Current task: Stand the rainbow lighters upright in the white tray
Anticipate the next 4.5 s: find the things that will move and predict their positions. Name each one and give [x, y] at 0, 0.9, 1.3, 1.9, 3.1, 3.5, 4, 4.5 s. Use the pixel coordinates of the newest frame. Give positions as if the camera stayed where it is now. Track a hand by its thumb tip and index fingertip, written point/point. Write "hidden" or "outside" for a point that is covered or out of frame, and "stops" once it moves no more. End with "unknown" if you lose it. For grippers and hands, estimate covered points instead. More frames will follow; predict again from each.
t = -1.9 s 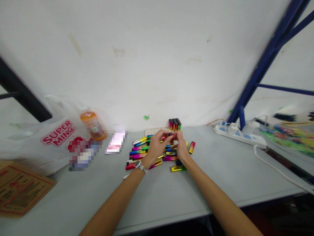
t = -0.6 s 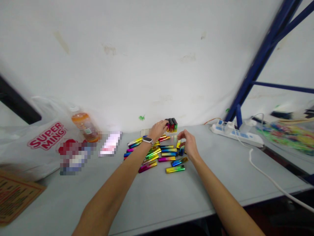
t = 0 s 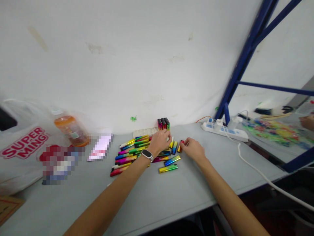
red and gold lighter: [181, 146] [169, 140] [160, 135] [154, 144] [154, 144] [153, 144] [151, 142] [158, 127]
left hand: [170, 136]/[170, 137] [165, 140]/[165, 142] [156, 137]/[158, 136] [155, 144]/[157, 143] [154, 145]/[156, 142] [155, 146]/[156, 143] [156, 142]/[156, 140] [160, 127]/[161, 125]
right hand: [182, 143]/[184, 146] [168, 141]/[171, 144] [158, 139]/[160, 136] [156, 139]/[154, 147] [156, 142]/[153, 147] [156, 141]/[154, 146] [158, 138]/[156, 142] [177, 133]/[172, 136]

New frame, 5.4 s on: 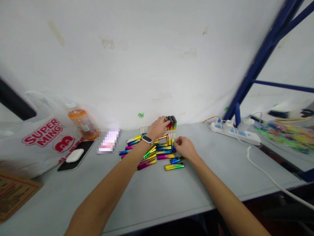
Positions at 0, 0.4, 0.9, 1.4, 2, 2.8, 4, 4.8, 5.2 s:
blue and gold lighter: [173, 146] [174, 147] [166, 134] [162, 138] [170, 141] [165, 144] [163, 143] [159, 122] [162, 121]
left hand: [166, 127]/[172, 123] [164, 132]/[169, 125] [158, 141]/[162, 136] [151, 140]/[155, 138] [156, 143]/[160, 143] [156, 143]/[160, 142] [158, 142]/[160, 137] [161, 120]/[161, 118] [163, 120]/[165, 118]
right hand: [175, 143]/[176, 144] [173, 144]/[178, 147] [162, 135]/[167, 138] [158, 136]/[159, 137] [171, 135]/[168, 145] [170, 132]/[164, 148] [164, 134]/[161, 142] [169, 135]/[169, 135] [174, 136]/[172, 136]

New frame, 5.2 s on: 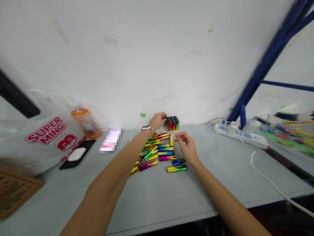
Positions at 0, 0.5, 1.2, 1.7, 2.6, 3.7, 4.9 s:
gold rainbow lighter: [171, 140] [171, 140] [170, 140] [166, 133] [162, 142] [162, 142] [164, 123]
left hand: [166, 120]/[168, 119] [165, 119]/[167, 118] [161, 123]/[164, 117] [154, 136]/[158, 135] [158, 144]/[162, 144] [160, 145]/[163, 145] [165, 121]/[165, 119]
right hand: [178, 137]/[176, 137] [177, 138]/[176, 138] [169, 139]/[174, 140] [165, 131]/[165, 132] [164, 139]/[164, 146] [164, 140]/[163, 146] [183, 128]/[180, 129]

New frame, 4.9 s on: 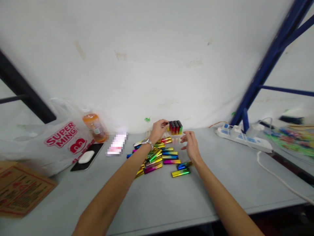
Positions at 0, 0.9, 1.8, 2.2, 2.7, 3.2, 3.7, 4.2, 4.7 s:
blue and gold lighter: hidden hidden hidden [183, 145] [181, 139] [171, 138] [174, 143] [172, 144] [172, 144]
green and gold lighter: [181, 173] [181, 173] [176, 156] [179, 156] stops
left hand: [169, 125]/[169, 124] [166, 128]/[170, 123] [170, 143]/[173, 141] [180, 155]/[179, 149] [178, 148]/[175, 143] [164, 142]/[165, 143] [168, 145]/[170, 146] stops
right hand: [186, 132]/[183, 133] [181, 147]/[179, 145] [176, 135]/[175, 137] [189, 150]/[182, 145] [181, 142]/[179, 138] [165, 138]/[170, 140] [174, 141]/[173, 147] [170, 142]/[169, 148] [171, 142]/[169, 147]

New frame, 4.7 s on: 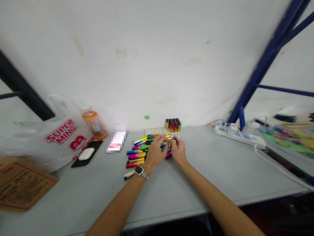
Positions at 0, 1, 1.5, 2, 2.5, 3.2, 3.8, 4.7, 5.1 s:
blue and gold lighter: [172, 140] [167, 130] [169, 125] stops
green and gold lighter: [179, 151] [179, 151] [179, 151] [179, 151] [182, 151] [174, 138] [176, 142] stops
left hand: [169, 142]/[171, 142] [167, 128]/[165, 127] [170, 124]/[171, 122] [168, 126]/[171, 122] [171, 136]/[172, 135] [168, 143]/[168, 146] [170, 144]/[171, 146] stops
right hand: [171, 138]/[169, 143] [175, 133]/[172, 134] [182, 135]/[180, 139] [185, 148]/[180, 144] [180, 149]/[185, 153] [172, 138]/[172, 138] [170, 138]/[172, 146] stops

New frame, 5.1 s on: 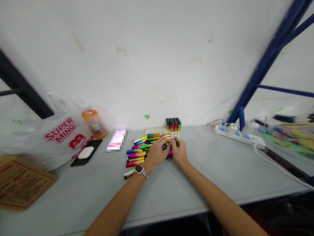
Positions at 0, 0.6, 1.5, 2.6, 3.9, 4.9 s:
green and gold lighter: [176, 142] [175, 142] [166, 126] stops
magenta and gold lighter: [170, 154] [170, 154] [170, 154] [171, 154] hidden [173, 140]
left hand: [171, 144]/[171, 146] [171, 144]/[171, 146] [168, 125]/[167, 123] [165, 128]/[170, 121] [165, 145]/[166, 146] [166, 145]/[167, 145]
right hand: [171, 139]/[171, 146] [172, 139]/[172, 146] [185, 131]/[181, 132] [175, 157]/[171, 153] unknown

